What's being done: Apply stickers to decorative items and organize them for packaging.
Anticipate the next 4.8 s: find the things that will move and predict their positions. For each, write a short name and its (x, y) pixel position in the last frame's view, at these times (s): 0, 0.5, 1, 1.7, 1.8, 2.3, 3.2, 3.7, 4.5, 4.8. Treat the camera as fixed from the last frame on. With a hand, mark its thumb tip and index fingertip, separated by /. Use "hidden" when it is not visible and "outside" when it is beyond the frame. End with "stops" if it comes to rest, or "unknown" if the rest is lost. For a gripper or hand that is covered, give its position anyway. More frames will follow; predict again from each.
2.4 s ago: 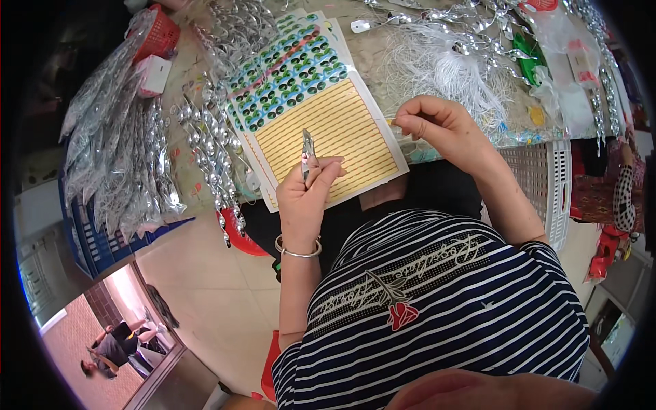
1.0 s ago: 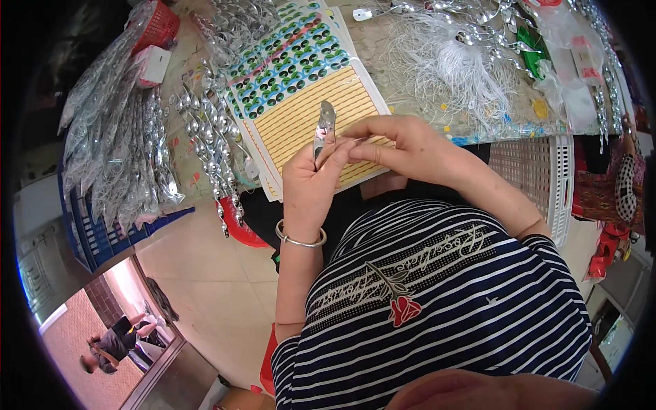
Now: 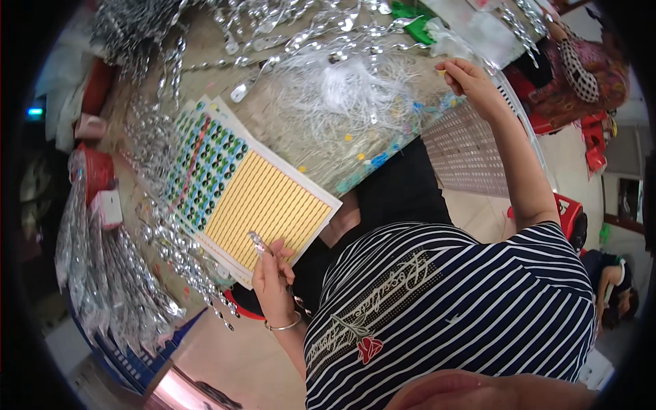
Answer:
silver spiral ornament: (264, 252) (268, 251) (269, 250) (273, 250) (270, 250) (277, 248) (287, 247) (255, 254) (258, 241) (260, 231)
left hand: (261, 251)/(281, 242) (277, 249)/(284, 240) (281, 250)/(286, 241) (272, 253)/(288, 244) (272, 254)/(288, 244) (280, 252)/(293, 243) (302, 251)/(300, 240) (273, 253)/(275, 246) (274, 242)/(279, 240) (263, 244)/(275, 235)
right hand: (446, 64)/(436, 69) (452, 67)/(443, 70) (459, 9)/(452, 17) (439, 23)/(439, 19) (428, 28)/(426, 22) (436, 110)/(439, 101) (330, 244)/(334, 240) (318, 183)/(321, 183) (290, 221)/(287, 221) (275, 203)/(276, 201)

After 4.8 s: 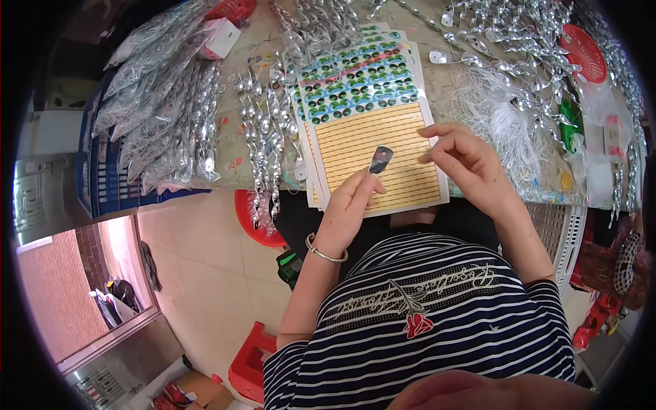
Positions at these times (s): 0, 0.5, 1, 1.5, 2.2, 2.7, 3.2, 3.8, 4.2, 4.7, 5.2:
silver spiral ornament: (376, 166) (382, 165) (385, 165) (383, 166) (375, 166) (382, 169) (396, 175) (385, 209) (383, 209) hidden hidden
thin white string: hidden (411, 161) (413, 161) (409, 157) (419, 155) (412, 166) (410, 166) (406, 188) (406, 191) (423, 182) (413, 178)
left hand: (373, 179)/(382, 180) (386, 178)/(388, 152) (389, 180)/(386, 151) (385, 179)/(386, 154) (378, 179)/(378, 153) (386, 183)/(386, 160) (399, 199)/(396, 160) (400, 214)/(406, 186) (408, 203)/(416, 196) (376, 202)/(382, 199) (408, 190)/(414, 184)
right hand: (436, 159)/(434, 157) (422, 167)/(417, 163) (427, 171)/(418, 166) (422, 166)/(415, 161) (430, 162)/(423, 156) (425, 171)/(419, 166) (418, 175)/(417, 164) (418, 181)/(412, 181) (412, 191)/(407, 187) (462, 171)/(459, 170) (427, 176)/(424, 173)

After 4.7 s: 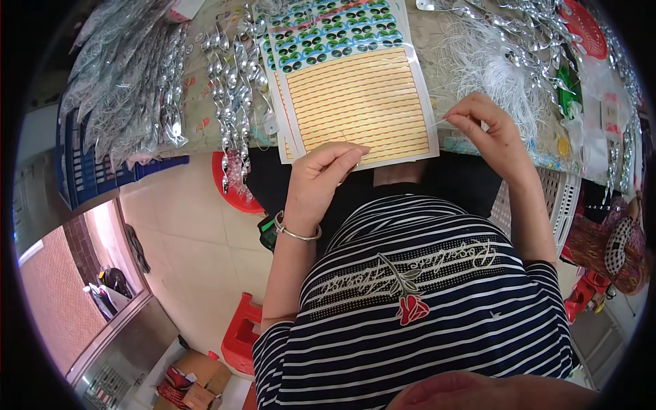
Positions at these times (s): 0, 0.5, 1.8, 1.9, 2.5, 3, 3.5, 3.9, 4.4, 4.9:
thin white string: (410, 133) (399, 126) (406, 117) (402, 121) (395, 135) (408, 123) (395, 124) (400, 121) (402, 132) (402, 129)
left hand: (356, 155)/(364, 152) (394, 140)/(400, 134) (398, 151)/(404, 151) (397, 151)/(403, 150) (393, 152)/(398, 150) (393, 163)/(401, 157) (393, 133)/(397, 123) (389, 138)/(394, 135) (392, 143)/(394, 141) (391, 143)/(394, 140)
right hand: (455, 122)/(451, 121) (415, 122)/(413, 119) (433, 87)/(418, 83) (428, 95)/(415, 91) (407, 134)/(402, 126) (417, 109)/(412, 105) (408, 125)/(399, 118) (418, 113)/(405, 115) (413, 131)/(407, 125) (418, 131)/(406, 120)

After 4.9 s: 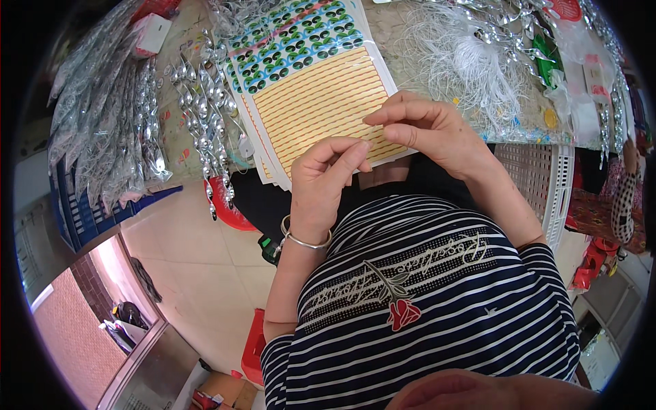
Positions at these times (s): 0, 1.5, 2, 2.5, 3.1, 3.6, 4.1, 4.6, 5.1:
thin white string: (371, 133) (357, 135) (367, 137) (360, 129) (362, 136) (363, 138) (361, 140) (363, 140) (374, 143)
right hand: (387, 133)/(373, 123) (377, 156)/(371, 147) (373, 132)/(374, 133) (377, 126)/(372, 121) (378, 142)/(375, 132) (372, 141)/(375, 134) (372, 145)/(373, 139) (373, 139)/(372, 137) (384, 110)/(381, 118)

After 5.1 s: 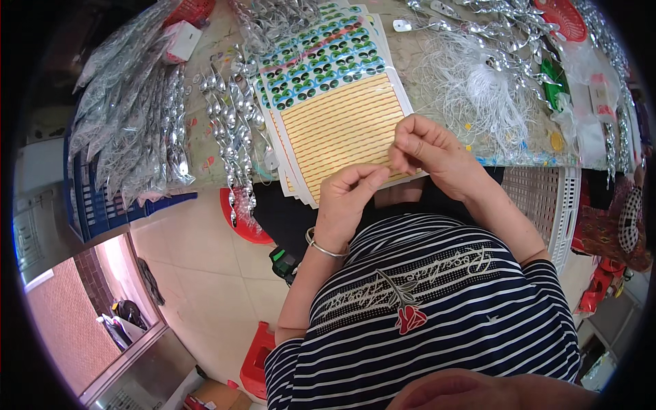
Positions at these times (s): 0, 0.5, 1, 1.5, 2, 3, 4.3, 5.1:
silver spiral ornament: hidden hidden (288, 150) (215, 124) hidden hidden hidden hidden
silver spiral ornament: hidden hidden hidden hidden hidden hidden (274, 128) (259, 138)
bunch of silver spiral ornaments: (232, 123) (232, 123) (232, 123) (232, 123) (227, 129) (231, 129) (231, 133) (226, 143)
thin white string: (392, 164) (419, 157) hidden hidden hidden hidden hidden hidden
left hand: (381, 175)/(384, 171) (393, 198)/(401, 182) (293, 178)/(288, 159) (224, 130)/(204, 115) (256, 178)/(220, 173) (264, 190)/(237, 181) (241, 196)/(232, 189) (236, 191)/(236, 180)
right hand: (403, 133)/(399, 141) (437, 96)/(436, 104) (435, 93)/(423, 94) (429, 131)/(420, 131) (327, 176)/(320, 171) (225, 68)/(221, 62) (236, 81)/(237, 70) (280, 161)/(256, 162)

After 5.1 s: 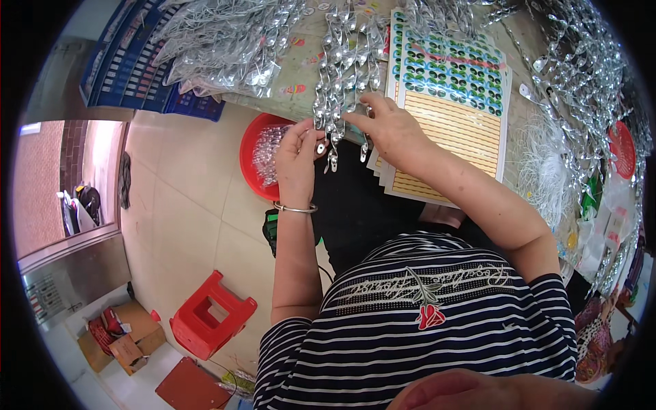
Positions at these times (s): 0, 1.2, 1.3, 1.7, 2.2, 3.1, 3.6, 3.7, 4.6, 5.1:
silver spiral ornament: (551, 113) (551, 113) (551, 113) (551, 113) (551, 113) (555, 125) (643, 162) (628, 181) (468, 165) (487, 175)
bunch of silver spiral ornaments: (343, 80) (345, 73) (345, 73) (348, 71) (359, 63) (401, 65) stops
left hand: (313, 131)/(315, 121) (313, 127)/(316, 117) (314, 127)/(316, 117) (338, 130)/(333, 116) (335, 127)/(324, 111) (341, 160)/(341, 145) (404, 141)/(400, 112) (471, 152)/(452, 94) (452, 178)/(454, 170) (473, 192)/(475, 173)
right hand: (374, 130)/(352, 116) (345, 120)/(343, 101) (347, 119)/(345, 100) (360, 111)/(359, 96) (361, 115)/(360, 101) (532, 100)/(535, 89) unknown

